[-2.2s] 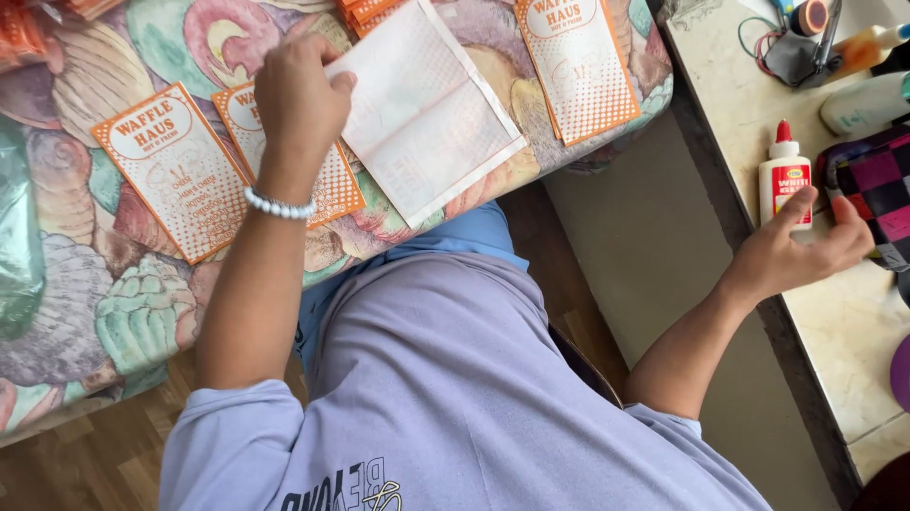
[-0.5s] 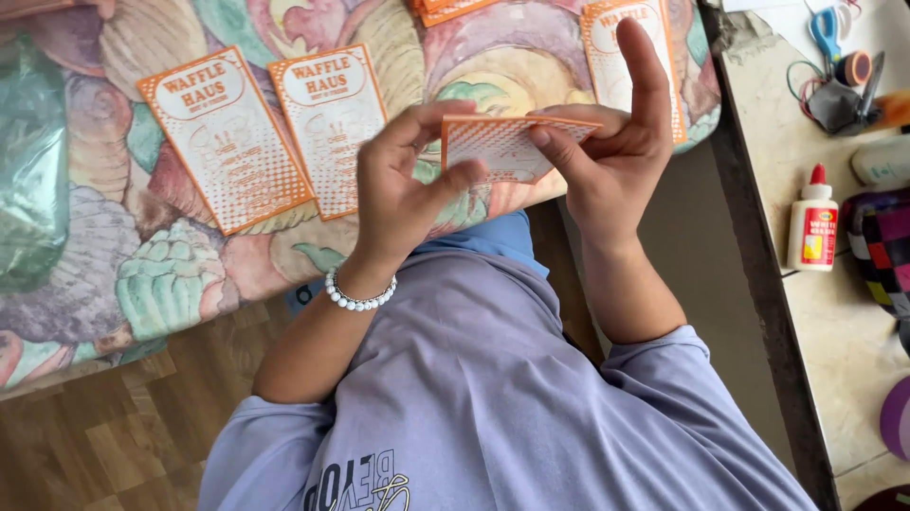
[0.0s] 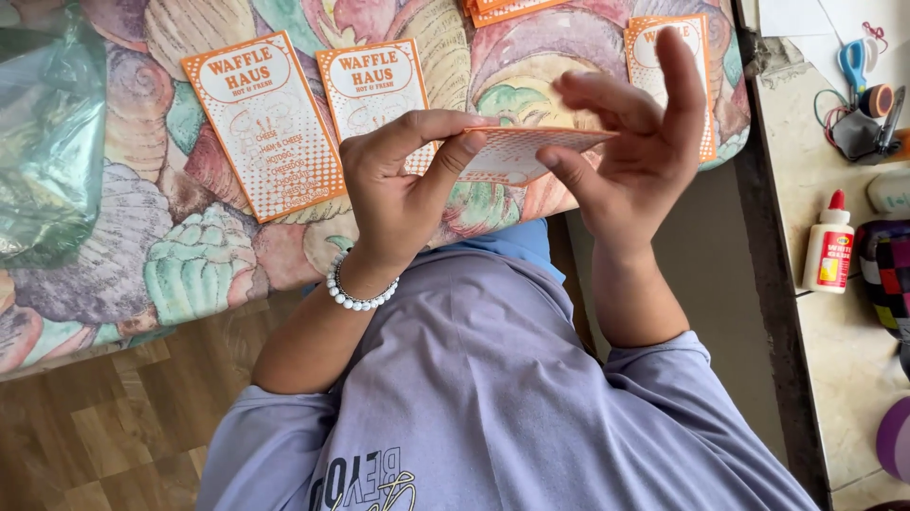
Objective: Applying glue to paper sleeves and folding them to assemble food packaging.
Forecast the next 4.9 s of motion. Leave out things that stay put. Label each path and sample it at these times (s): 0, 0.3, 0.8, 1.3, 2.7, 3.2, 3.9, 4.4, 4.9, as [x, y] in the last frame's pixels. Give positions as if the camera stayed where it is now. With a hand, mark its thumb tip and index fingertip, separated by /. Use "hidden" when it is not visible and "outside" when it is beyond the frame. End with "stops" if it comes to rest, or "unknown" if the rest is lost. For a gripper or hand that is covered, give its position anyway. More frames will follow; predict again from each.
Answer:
orange and white Waffle Haus paper sleeve: [523, 150] [493, 169] [491, 144] [545, 154] [544, 138] [531, 161] [529, 159] [559, 189] [685, 89]
left hand: [477, 131]/[478, 124] [480, 149]/[474, 140] [413, 134]/[406, 133] [499, 126]/[492, 120] [437, 113]/[439, 115] [504, 188]/[504, 147] [487, 196]/[497, 148] [542, 234]/[543, 180] [423, 192]/[418, 165]
right hand: [543, 156]/[674, 43] [508, 139]/[538, 99] [536, 192]/[608, 63] [576, 159]/[657, 47] [667, 91]/[756, 35] [579, 97]/[570, 86] [567, 126]/[559, 97] [586, 229]/[659, 177] [731, 89]/[755, 6]

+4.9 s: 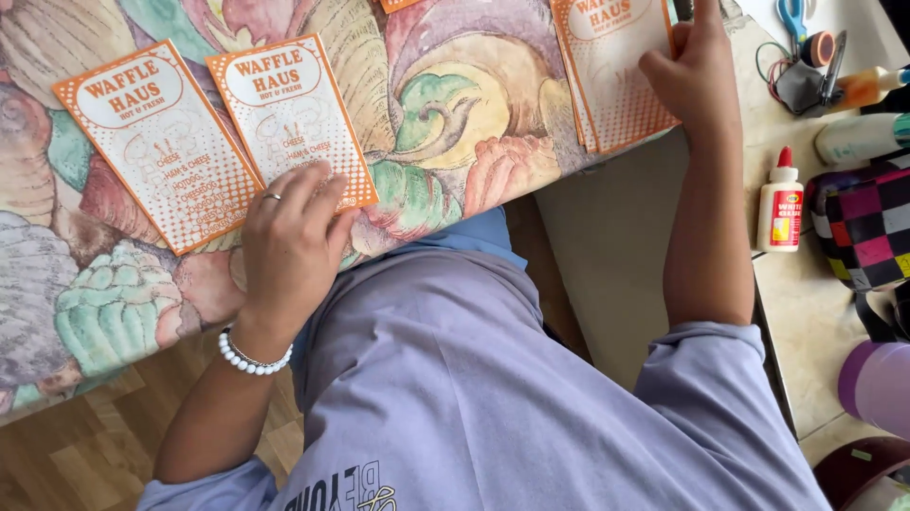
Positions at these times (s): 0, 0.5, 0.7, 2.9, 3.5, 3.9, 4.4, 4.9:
orange and white Waffle Haus paper sleeve: [620, 64] [608, 83] stops
orange and white Waffle Haus paper sleeve: [293, 131] [382, 125] [444, 112] [413, 108] [429, 130] [427, 135] stops
white glue bottle with red tip: [781, 210] [781, 210] [781, 210] hidden [471, 201] [523, 176] [537, 168] [546, 160]
left hand: [352, 207]/[342, 180] [426, 184]/[425, 187] [467, 174]/[453, 185] [394, 200]/[395, 161] [400, 209]/[400, 168] stops
right hand: [664, 61]/outside [500, 173]/[523, 104] [482, 135]/[499, 85] unknown

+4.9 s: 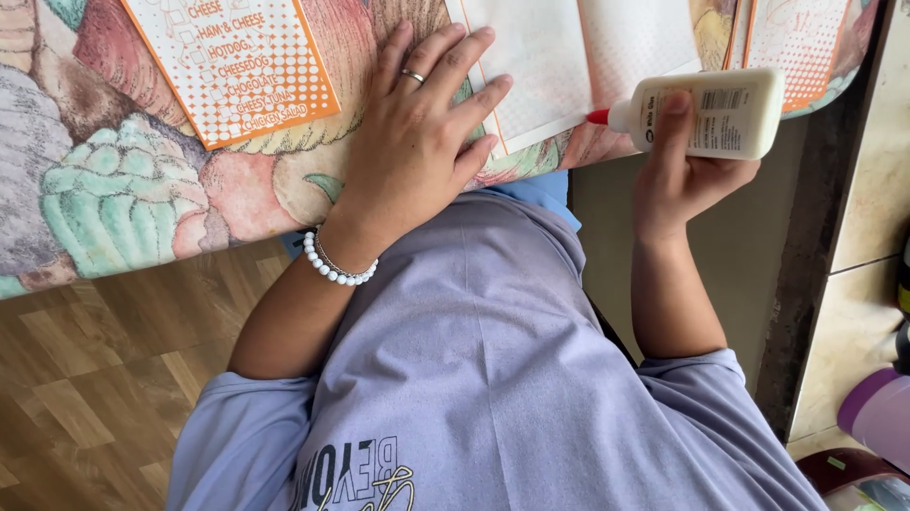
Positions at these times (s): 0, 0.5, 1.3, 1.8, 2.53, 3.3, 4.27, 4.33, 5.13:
orange and white Waffle Haus paper sleeve: [580, 57] [584, 66] [548, 70] [480, 22] [485, 50] [475, 63] stops
white glue bottle with red tip: [697, 115] [672, 112] [792, 119] [774, 101] [646, 118] [598, 126] [621, 115] [638, 113] [674, 97]
left hand: [491, 137]/[508, 85] [491, 134]/[507, 84] [495, 133]/[517, 100] [496, 129]/[490, 65] [433, 146]/[454, 110] [419, 146]/[442, 111] stops
right hand: [674, 98]/[695, 108] [642, 105]/[705, 110] [800, 110]/[808, 121] [773, 94]/[777, 89] [617, 106]/[647, 113] [568, 117]/[599, 115] [597, 108]/[610, 118] [618, 102]/[621, 113] [658, 83]/[656, 94]

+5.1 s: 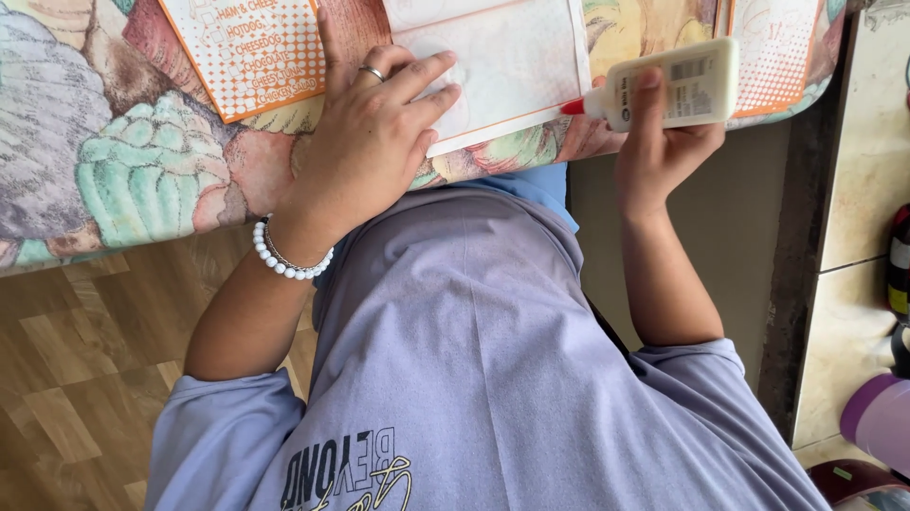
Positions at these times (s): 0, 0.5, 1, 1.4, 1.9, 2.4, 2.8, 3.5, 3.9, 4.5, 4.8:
orange and white Waffle Haus paper sleeve: [491, 54] [496, 38] [488, 13] [499, 13] [590, 65] [518, 72] [542, 109] [522, 131] [504, 116] [519, 131] [589, 91]
white glue bottle with red tip: [665, 88] [694, 84] [906, 210] [888, 213] [881, 225] stops
left hand: [434, 131]/[457, 94] [429, 125]/[454, 95] [443, 4]/outside outside [555, 176]/[568, 34] [497, 53]/[485, 29] [501, 126]/[464, 77] [448, 81]/[441, 77] [456, 82]/[448, 76] [505, 73]/[487, 38] [481, 45]/[472, 38]
right hand: [650, 74]/[649, 87] [683, 68]/[680, 75] [909, 212]/outside [907, 227]/outside outside [816, 130]/[878, 115] [588, 87]/outside [582, 72]/outside [511, 70]/[521, 66] [554, 129]/outside [680, 71]/outside

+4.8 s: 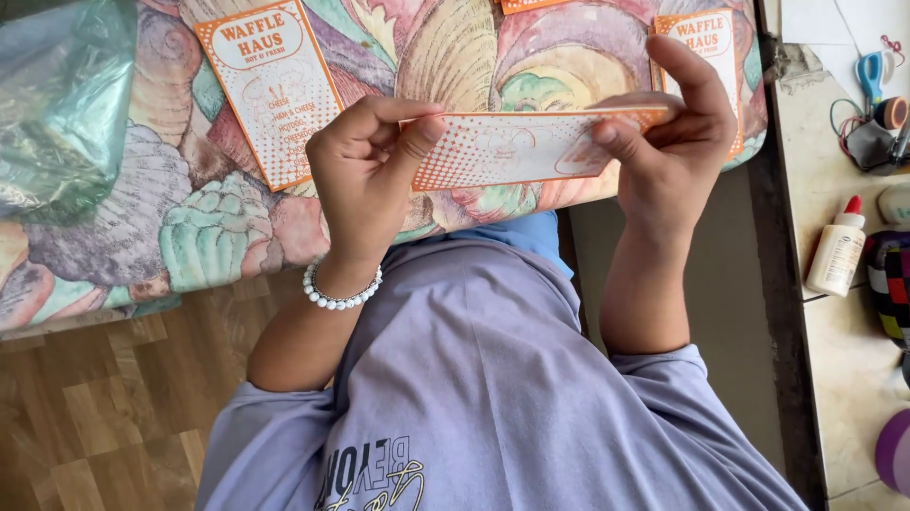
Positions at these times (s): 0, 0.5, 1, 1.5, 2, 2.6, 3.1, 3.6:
orange and white Waffle Haus paper sleeve: [523, 146] [523, 146] [521, 140] [492, 140] [497, 135] [536, 187] [710, 85] [719, 63]
left hand: [440, 120]/[435, 117] [429, 125]/[425, 119] [433, 111]/[431, 109] [470, 175]/[461, 118] [467, 173]/[459, 115] [521, 235]/[499, 172] [357, 191]/[319, 132] [341, 176]/[341, 158]
right hand: [595, 130]/[664, 45] [620, 101]/[685, 56] [621, 74]/[652, 63] [510, 102]/[511, 77] [532, 111]/[521, 83] [566, 212]/[627, 154] [746, 81]/[776, 24] [669, 102]/[706, 55]

